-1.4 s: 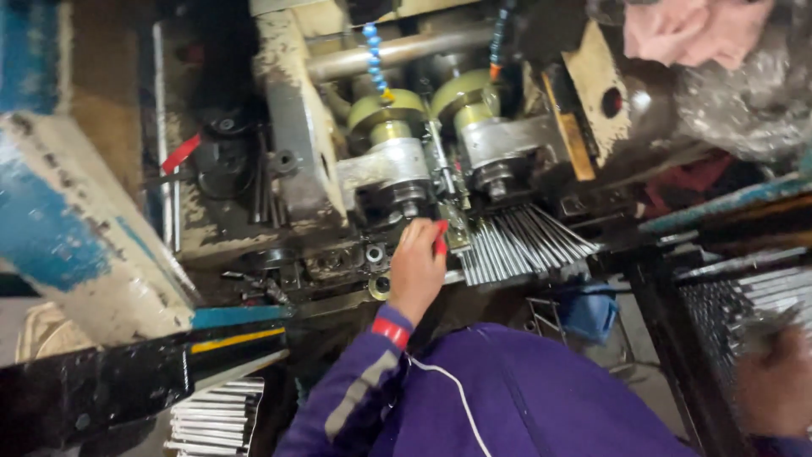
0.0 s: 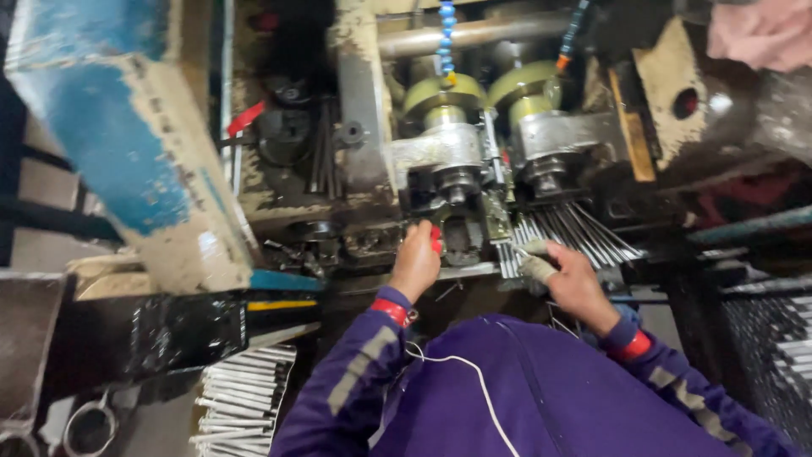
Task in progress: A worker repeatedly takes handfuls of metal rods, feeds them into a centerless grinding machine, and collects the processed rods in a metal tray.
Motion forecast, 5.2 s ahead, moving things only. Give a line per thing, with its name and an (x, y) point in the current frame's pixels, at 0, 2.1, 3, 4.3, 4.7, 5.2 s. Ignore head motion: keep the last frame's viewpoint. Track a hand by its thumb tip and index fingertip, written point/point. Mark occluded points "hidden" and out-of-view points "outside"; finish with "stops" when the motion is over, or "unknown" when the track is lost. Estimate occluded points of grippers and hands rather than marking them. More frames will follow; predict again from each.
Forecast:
small steel ring gauge: (408, 230) (408, 230) (408, 230) (486, 230) (498, 236) (448, 234)
steel rod: (492, 146) (492, 146) (458, 200) (513, 237) (515, 242) (568, 219)
left hand: (433, 247)/(432, 234) (474, 251)/(475, 239) (462, 221)/(466, 227) (482, 223)/(493, 221) (489, 228)/(499, 227) (417, 242)/(418, 222)
right hand: (522, 263)/(521, 248) (787, 374)/(798, 361) (481, 185)/(490, 160) (536, 251)/(529, 237) (530, 254)/(521, 238) (582, 254)/(575, 235)

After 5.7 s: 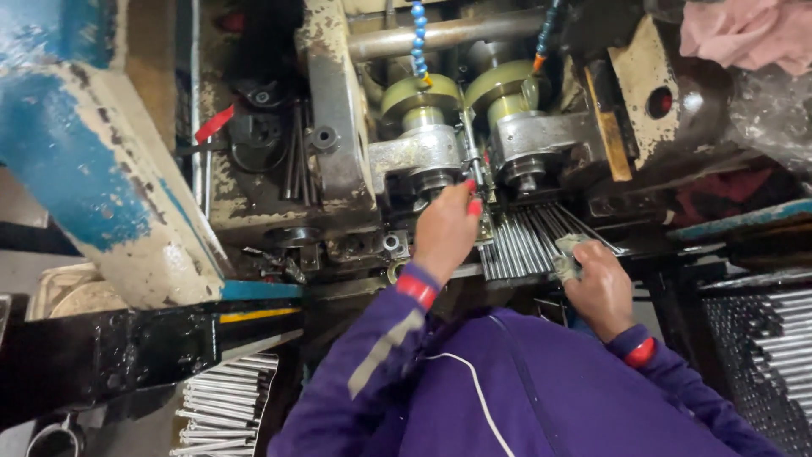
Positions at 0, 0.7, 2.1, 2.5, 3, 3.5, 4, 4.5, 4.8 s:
dark steel ring gauge: (324, 137) (324, 137) (324, 137) (324, 137) (398, 191) (471, 242) stops
steel rod: (473, 155) (486, 229) (497, 250) (502, 251) stops
left hand: (478, 202)/(468, 190) (414, 251)/(408, 240) (409, 242)/(410, 231) (396, 223)/(387, 201) (387, 207)/(397, 182) (483, 261)/(476, 227) stops
right hand: (558, 266)/(567, 253) (490, 245)/(488, 234) (498, 265)/(506, 245) (504, 262)/(513, 248) (504, 258)/(515, 251) (520, 260)/(532, 259) (519, 261)/(533, 259) (516, 263)/(528, 259) (517, 261)/(525, 258)

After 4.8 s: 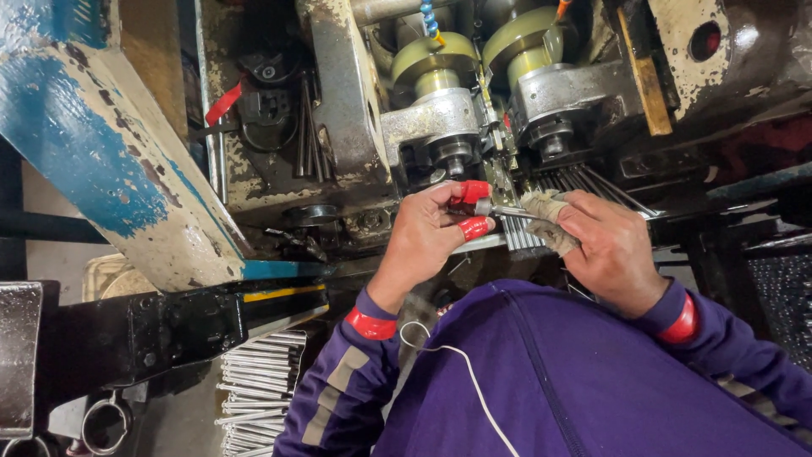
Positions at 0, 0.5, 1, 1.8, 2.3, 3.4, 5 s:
dark steel ring gauge: (482, 207) (462, 192) (335, 89) (360, 38) stops
steel rod: (518, 213) (535, 218) hidden hidden hidden hidden hidden
left hand: (494, 227)/(486, 193) (472, 206)/(463, 174) (350, 97)/(341, 58) (293, 228)/(272, 226) (162, 243)/(140, 247) (131, 260)/(117, 256) unknown
right hand: (532, 222)/(540, 219) (537, 231)/(550, 215) (594, 223)/(591, 213) unknown

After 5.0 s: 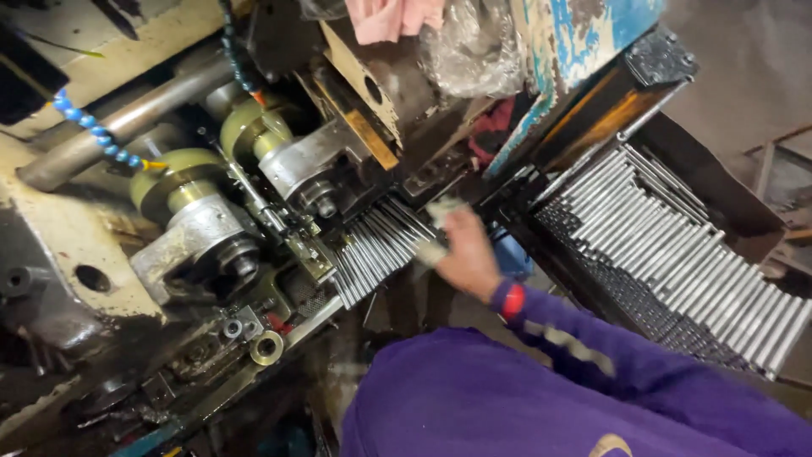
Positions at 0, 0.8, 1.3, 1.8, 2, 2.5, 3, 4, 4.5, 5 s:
small steel ring gauge: (233, 329) (233, 329) (233, 329) (233, 329) (233, 329) (270, 296) (305, 265) (260, 284) (243, 292) (243, 292)
steel rod: (251, 193) (251, 193) (275, 172) (257, 238) (278, 258) (327, 263) (302, 272) hidden hidden hidden
steel rod: hidden hidden (420, 226) (297, 191) (264, 158) (279, 174) (279, 174) (279, 174) (279, 174) (271, 166)

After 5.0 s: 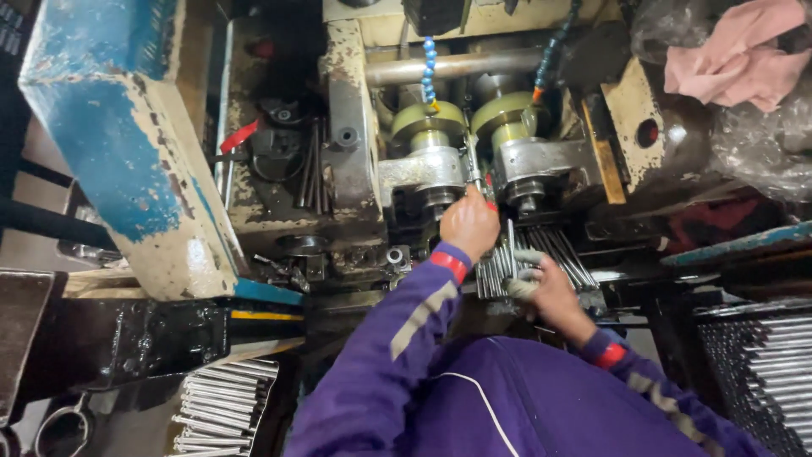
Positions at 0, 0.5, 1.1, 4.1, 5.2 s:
small steel ring gauge: (396, 255) (396, 255) (466, 260) (409, 245) (409, 245)
steel rod: (475, 169) (460, 236) (508, 273) hidden hidden
steel rod: (513, 250) (471, 148) (483, 179) (483, 216) (456, 239)
left hand: (488, 208)/(474, 202) (468, 252)/(472, 257) (463, 258)/(465, 251) (489, 248)/(488, 254) (464, 273)/(468, 275)
right hand: (511, 285)/(517, 255) (474, 185)/(477, 174) (510, 284)/(513, 266) (752, 312)/(767, 326) (484, 201)/(493, 182)

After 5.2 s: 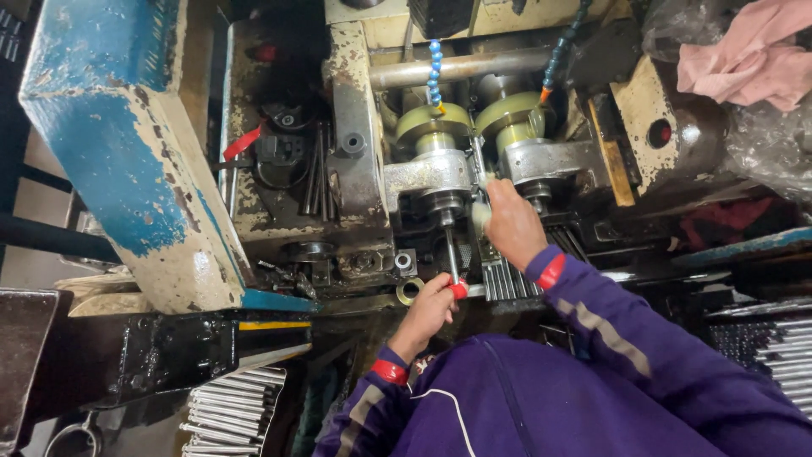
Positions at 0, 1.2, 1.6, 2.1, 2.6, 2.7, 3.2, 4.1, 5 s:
small steel ring gauge: (403, 260) (403, 260) (403, 260) (403, 260) (461, 260) (480, 260) (457, 257) (431, 252) (431, 252)
steel rod: (452, 256) (455, 258) (455, 262) (473, 257) (514, 274) (506, 273) (517, 277) hidden hidden
left hand: (461, 291)/(465, 293) (465, 290)/(468, 292) (466, 293)/(466, 297) (487, 298)/(485, 292) (437, 269)/(436, 258) (484, 259)/(490, 256) (457, 259)/(467, 251) (550, 293)/(544, 267) (495, 257)/(496, 245)
right hand: (480, 216)/(489, 196) (498, 216)/(494, 198) (492, 217)/(493, 198) (482, 218)/(492, 191) (510, 290)/(517, 269) (509, 292)/(516, 276) (531, 290)/(529, 276) (573, 283)/(599, 259) outside

